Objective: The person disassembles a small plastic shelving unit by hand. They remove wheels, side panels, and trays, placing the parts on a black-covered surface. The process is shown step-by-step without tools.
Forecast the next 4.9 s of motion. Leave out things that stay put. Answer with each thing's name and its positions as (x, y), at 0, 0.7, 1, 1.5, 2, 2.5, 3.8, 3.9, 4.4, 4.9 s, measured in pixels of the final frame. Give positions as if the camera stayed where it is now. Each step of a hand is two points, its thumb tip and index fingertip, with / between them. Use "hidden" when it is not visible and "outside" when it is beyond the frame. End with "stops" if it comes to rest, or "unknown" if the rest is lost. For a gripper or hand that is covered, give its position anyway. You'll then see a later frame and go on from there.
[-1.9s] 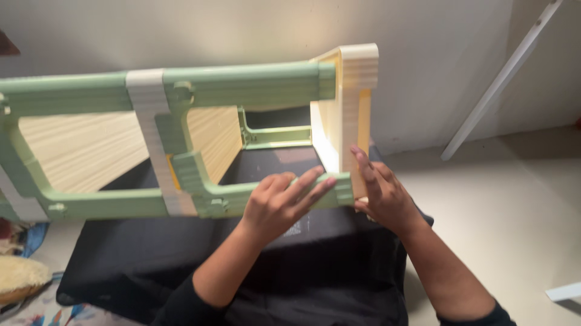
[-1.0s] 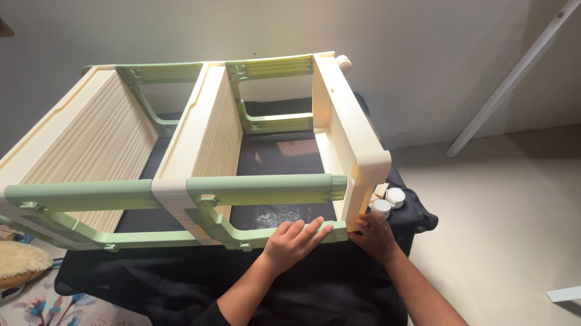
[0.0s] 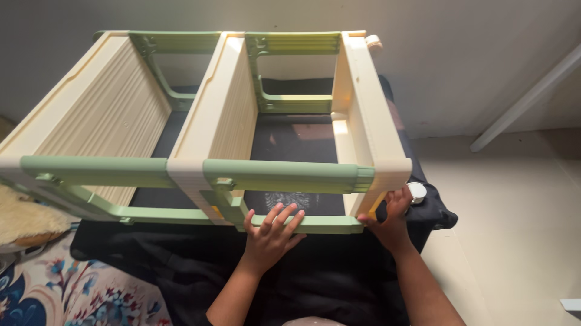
green and cream plastic shelving unit: (213, 122) (220, 128) (227, 126) (222, 130) (222, 122) stops
green L-shaped side bracket: (290, 224) (293, 232) (296, 231) (308, 232) (354, 240) (413, 219) (403, 159) (403, 158) (438, 195) (438, 195)
left hand: (307, 236)/(300, 213) (252, 226)/(235, 205) (247, 222)/(237, 203) (276, 251)/(255, 219) (336, 259)/(328, 234) (393, 221)/(386, 194) (427, 206)/(419, 176) (427, 208)/(419, 178) (426, 213)/(422, 183) (348, 217)/(344, 189)
right hand: (355, 218)/(398, 180) (273, 238)/(253, 206) (286, 236)/(267, 212) (296, 253)/(308, 227) (328, 258)/(355, 225) (392, 244)/(420, 218) (408, 203)/(412, 181) (411, 205)/(414, 184) (414, 208)/(414, 183) (338, 216)/(346, 194)

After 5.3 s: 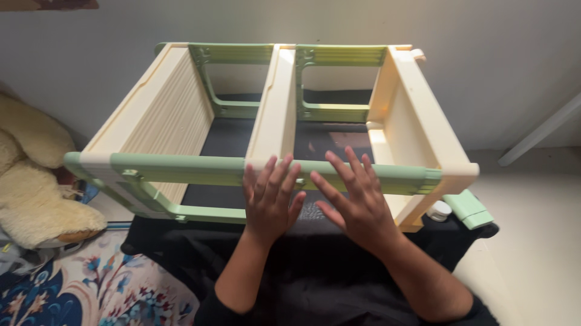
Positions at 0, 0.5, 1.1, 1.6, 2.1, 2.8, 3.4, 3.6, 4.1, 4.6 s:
green and cream plastic shelving unit: (272, 127) (272, 128) (276, 132) (276, 132) (286, 130) stops
green L-shaped side bracket: (359, 177) (352, 178) (354, 185) (354, 200) (350, 245) (445, 252) (507, 178) (488, 169) (462, 166) (478, 214)
left hand: (305, 191)/(298, 164) (280, 169)/(283, 154) (280, 170)/(279, 167) (278, 200)/(292, 169) (256, 318)/(302, 249) (374, 267)/(390, 224) (478, 201)/(475, 176) (463, 187)/(455, 167) (441, 183)/(442, 172) (478, 201)/(463, 173)
right hand: (317, 206)/(311, 176) (323, 186)/(295, 166) (335, 195)/(316, 173) (336, 216)/(327, 197) (333, 258)/(321, 249) (441, 262)/(470, 257) (483, 198)/(501, 172) (464, 190)/(470, 163) (441, 190)/(443, 168) (459, 201)/(472, 170)

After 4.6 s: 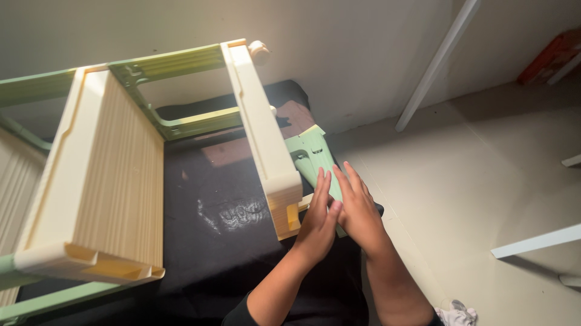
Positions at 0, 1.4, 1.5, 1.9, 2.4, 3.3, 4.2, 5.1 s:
green and cream plastic shelving unit: (95, 177) (95, 177) (95, 177) (95, 177) (109, 171) (112, 172) (89, 179) (73, 182)
cream plastic tray: (263, 136) (263, 136) (263, 136) (263, 136) (263, 136) (263, 159) (230, 184) (225, 187)
left hand: (337, 201)/(327, 173) (151, 256)/(120, 236) (138, 256)/(109, 236) (138, 247)/(98, 226) (153, 246)/(85, 230) (131, 227)/(86, 226) (53, 243)/outside (215, 150)/(217, 118)
right hand: (332, 200)/(336, 166) (152, 260)/(135, 227) (141, 260)/(122, 228) (119, 256)/(102, 228) (214, 221)/(212, 199) (276, 205)/(283, 197) (192, 274)/(204, 274) (264, 221)/(260, 197)

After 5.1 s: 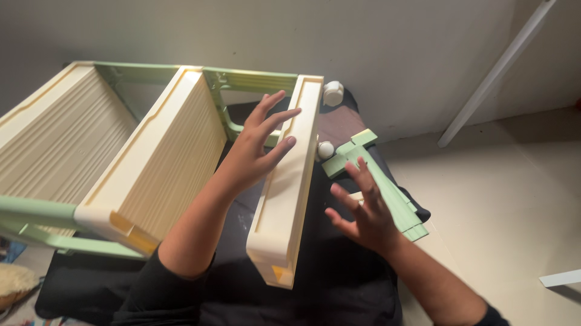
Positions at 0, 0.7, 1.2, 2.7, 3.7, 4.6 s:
green and cream plastic shelving unit: (159, 163) (159, 163) (168, 159) (172, 160) (170, 150) (170, 150)
white caster wheel: (332, 93) (334, 91) (333, 93) (337, 97) (367, 144) (340, 202)
left hand: (295, 141)/(299, 113) (327, 115)/(319, 67) (323, 110)/(316, 77) (326, 110)/(319, 77) (347, 115)/(352, 104) (304, 174)/(326, 187)
right hand: (327, 212)/(332, 187) (325, 114)/(326, 73) (328, 108)/(322, 76) (334, 105)/(338, 89) (370, 158)/(359, 132) (338, 213)/(328, 189)

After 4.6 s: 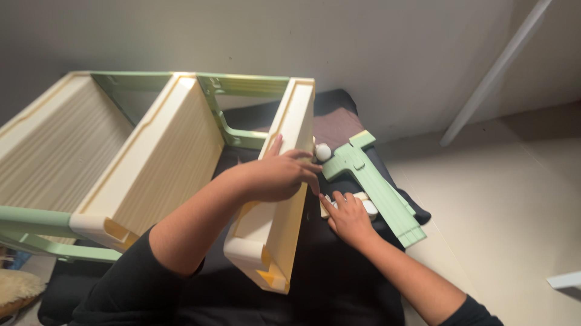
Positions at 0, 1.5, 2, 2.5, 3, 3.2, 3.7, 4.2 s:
green and cream plastic shelving unit: (159, 163) (172, 153) (174, 149) (171, 146) (155, 152) (157, 152) (140, 172) (140, 172)
white caster wheel: (322, 152) (321, 146) (321, 144) (320, 143) (329, 129) (330, 141) (347, 184) (342, 189)
cream plastic tray: (277, 186) (288, 179) (292, 178) (290, 174) (276, 183) stops
left hand: (291, 182)/(314, 194) (312, 121)/(312, 111) (314, 115)/(313, 108) (301, 139)/(301, 114) (290, 124)/(293, 109) (290, 132)/(295, 110) (318, 140)/(320, 118) (280, 201)/(294, 177)
right hand: (331, 219)/(321, 195) (316, 155)/(315, 147) (320, 153)/(318, 148) (318, 153)/(317, 147) (328, 143)/(327, 126) (332, 149)/(324, 127) (347, 199)/(333, 190) (331, 228)/(320, 204)

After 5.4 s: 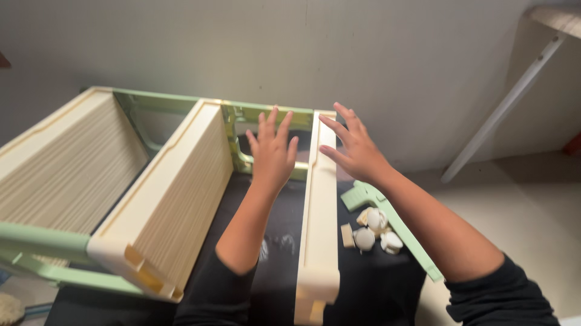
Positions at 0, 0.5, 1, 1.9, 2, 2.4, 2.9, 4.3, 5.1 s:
cream plastic tray: (320, 217) (325, 203) (330, 201) (333, 211) (337, 211) (342, 205) (339, 207) (347, 201) (347, 197)
left hand: (296, 140)/(291, 114) (301, 117)/(307, 108) (301, 119)/(307, 110) (306, 118)/(308, 110) (305, 119)/(307, 112) (310, 116)/(306, 115) (310, 114)/(305, 115) (306, 120)/(301, 118) (307, 168)/(314, 158)
right hand: (322, 150)/(323, 118) (311, 132)/(320, 109) (313, 131)/(325, 108) (319, 131)/(322, 110) (321, 131)/(322, 108) (325, 130)/(319, 108) (325, 127)/(320, 109) (335, 125)/(330, 107) (337, 121)/(330, 102)

